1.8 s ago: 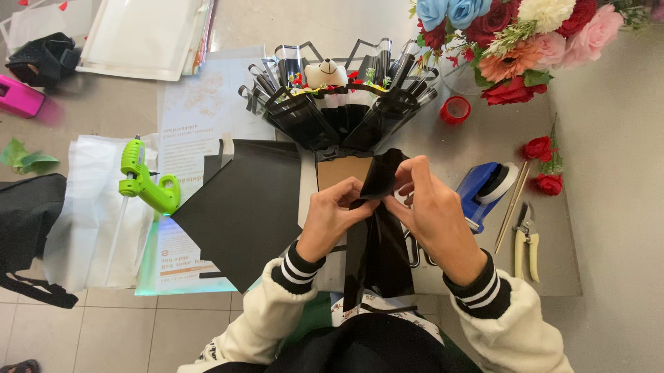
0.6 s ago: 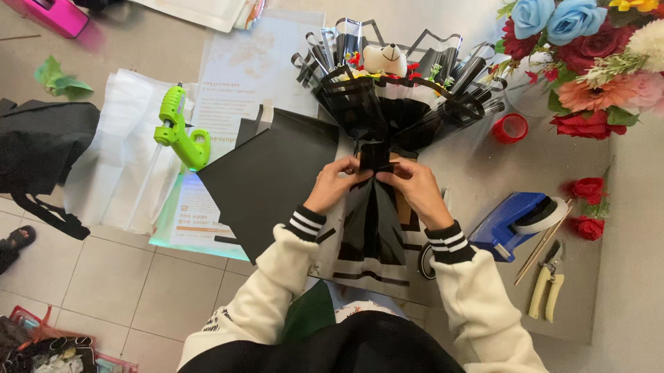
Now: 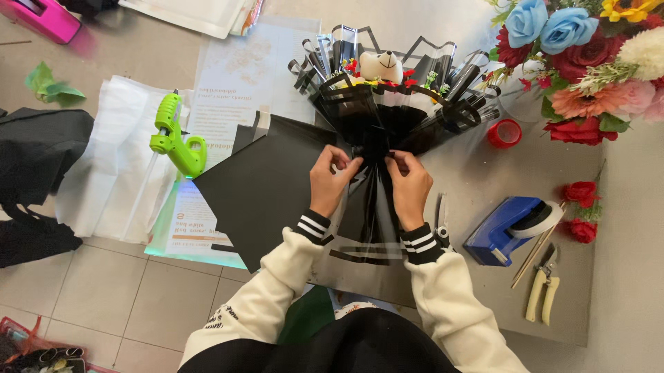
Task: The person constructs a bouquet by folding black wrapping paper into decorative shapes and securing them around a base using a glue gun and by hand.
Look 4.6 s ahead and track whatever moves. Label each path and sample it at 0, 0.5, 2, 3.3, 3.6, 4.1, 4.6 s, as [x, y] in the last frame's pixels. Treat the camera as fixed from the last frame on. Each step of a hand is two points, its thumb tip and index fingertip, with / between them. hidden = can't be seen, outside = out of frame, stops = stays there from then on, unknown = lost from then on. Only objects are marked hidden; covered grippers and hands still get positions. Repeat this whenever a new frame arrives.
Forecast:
left hand: [362, 159]/[347, 162] [365, 176]/[369, 162] [377, 161]/[370, 158] [378, 168]/[379, 151] [376, 167]/[378, 148] [375, 165]/[377, 147] [375, 162]/[376, 152]
right hand: [389, 157]/[388, 152] [386, 158]/[398, 160] [448, 205]/[444, 194] [458, 236]/[456, 225] [397, 160]/[403, 140] [387, 152]/[392, 143] [389, 154]/[403, 151]

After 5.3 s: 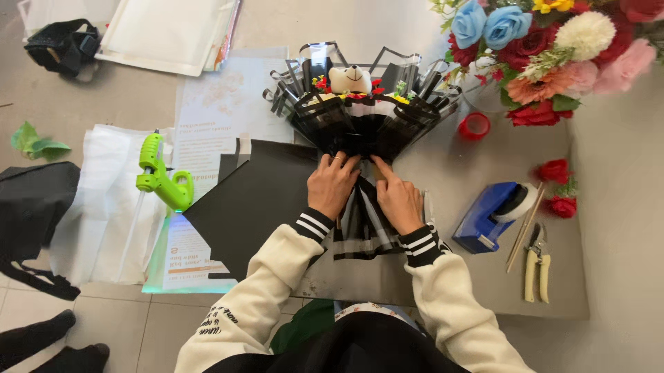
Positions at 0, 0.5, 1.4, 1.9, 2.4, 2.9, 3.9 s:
pleated black wrapping sheet with clear border: [362, 198] [371, 200] [368, 200] [361, 201] [353, 200] [348, 205] [346, 200]
left hand: [357, 170]/[359, 157] [364, 173]/[364, 160] [362, 170]/[360, 161] [352, 177]/[350, 162] [344, 177]/[329, 160] [340, 180]/[321, 157] [323, 164]/[307, 151]
right hand: [385, 182]/[378, 158] [511, 240]/[515, 238] [471, 254]/[476, 260] [352, 179]/[347, 151] [341, 155]/[342, 144] [339, 158]/[337, 144] [347, 168]/[340, 161]

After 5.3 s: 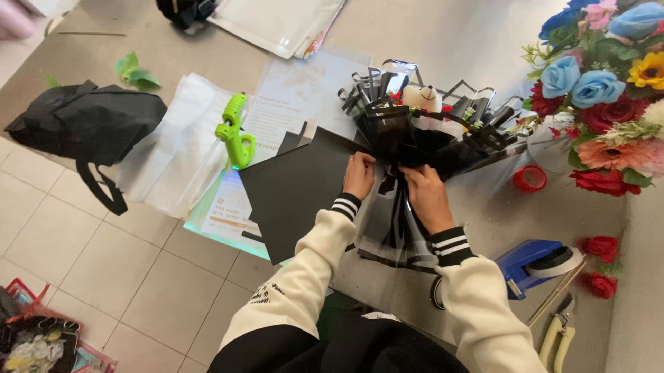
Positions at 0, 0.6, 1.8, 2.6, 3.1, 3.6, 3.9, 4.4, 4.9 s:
pleated black wrapping sheet with clear border: [396, 201] [414, 196] stops
glossy black wrapping sheet: [299, 192] [313, 197] [368, 225] [365, 168] [381, 175] [374, 208] [384, 223] [378, 223] [370, 229]
left hand: [370, 166]/[369, 159] [264, 268]/[266, 264] [357, 250]/[340, 211] [326, 182]/[320, 184] [312, 167]/[307, 176] [364, 221]/[361, 212] [366, 229]/[372, 229] [374, 230]/[367, 229] [366, 233]/[365, 240]
right hand: [406, 175]/[403, 170] [301, 271]/[301, 247] [416, 214]/[406, 188] [405, 162]/[417, 180] [415, 146]/[436, 162] [371, 208]/[382, 219] [384, 233]/[391, 231] [388, 235]/[392, 233] [387, 241]/[383, 237]

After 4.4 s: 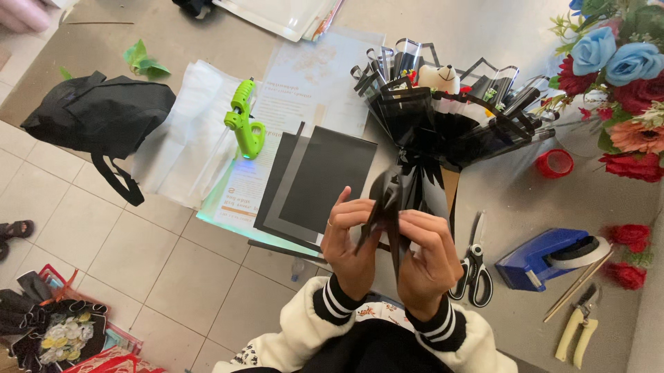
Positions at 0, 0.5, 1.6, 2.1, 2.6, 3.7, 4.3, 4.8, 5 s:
glossy black wrapping sheet: [386, 212] [379, 217] [428, 256] [435, 241] [467, 236] [445, 226] [428, 224] [449, 240] [444, 243]
left hand: [379, 220]/[372, 219] [371, 222]/[370, 230] [407, 268]/[412, 266] [428, 255]/[414, 251] [451, 253]/[435, 230] [426, 220]/[426, 216] [432, 211]/[429, 202] [445, 223]/[442, 214] [442, 224]/[438, 215]
right hand: [394, 225]/[398, 223] [393, 230]/[388, 227] [431, 267]/[425, 266] [439, 264]/[444, 258] [463, 254]/[489, 243] [503, 242]/[500, 208] [502, 233]/[517, 165] [463, 217]/[464, 236] [453, 219]/[457, 236]

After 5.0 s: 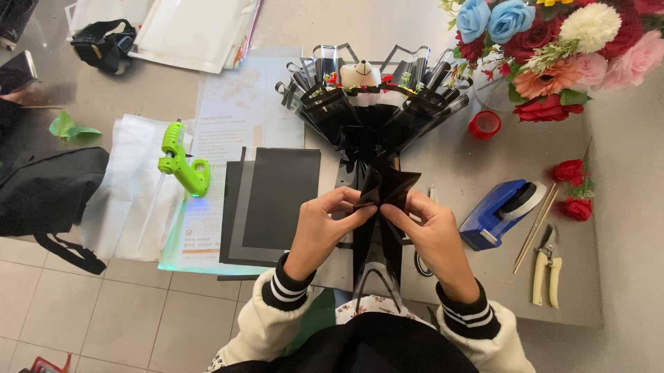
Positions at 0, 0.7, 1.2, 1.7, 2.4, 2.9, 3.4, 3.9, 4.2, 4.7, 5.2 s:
glossy black wrapping sheet: [379, 228] [381, 227] [393, 217] [389, 215] [348, 182] [350, 180] [339, 188] [367, 229] [372, 238] [389, 229] [398, 238]
left hand: [374, 210]/[370, 203] [375, 212]/[363, 210] [389, 198]/[375, 199] [387, 199]/[383, 191] [333, 154]/[329, 163] [326, 149]/[325, 150] [310, 157]/[311, 162] [372, 207]/[366, 193] [374, 223]/[369, 207] [387, 218]/[371, 210] [397, 225]/[395, 215]
right hand: [378, 204]/[388, 218] [381, 208]/[384, 214] [393, 193]/[401, 199] [390, 194]/[404, 203] [426, 242]/[438, 198] [426, 235]/[424, 224] [392, 247]/[388, 247] [377, 218]/[384, 189] [375, 216]/[376, 211] [387, 198]/[388, 200] [400, 218]/[402, 208]

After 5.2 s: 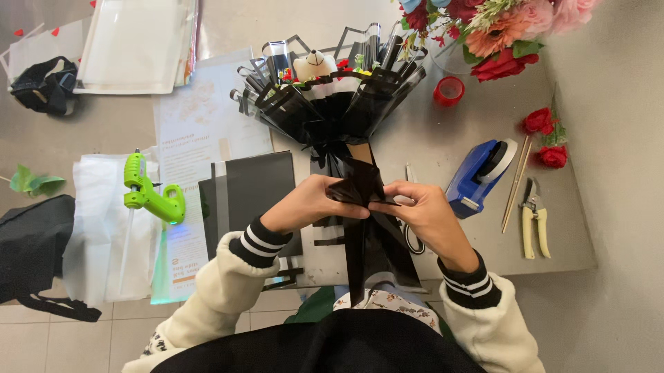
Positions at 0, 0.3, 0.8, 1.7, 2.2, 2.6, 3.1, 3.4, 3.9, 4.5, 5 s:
glossy black wrapping sheet: [371, 228] [370, 225] [375, 217] [391, 201] [392, 190] [392, 182] [415, 203] [400, 200] [386, 194] [375, 199] [371, 200]
left hand: [367, 215]/[365, 205] [367, 212]/[361, 207] [374, 205]/[359, 197] [396, 175]/[389, 173] [388, 165]/[382, 162] [393, 154]/[383, 150] [420, 183]/[408, 178] [406, 186]/[395, 183] [390, 171]/[378, 173] [382, 176]/[372, 173] [376, 182]/[368, 177]
right hand: [369, 208]/[369, 198] [369, 204]/[369, 196] [368, 188]/[369, 185] [477, 203]/[481, 202] [471, 207]/[469, 214] [459, 216]/[464, 222] [424, 181]/[469, 143] [414, 168]/[446, 139] [404, 191]/[402, 160] [384, 169]/[393, 158] [377, 170]/[415, 153]

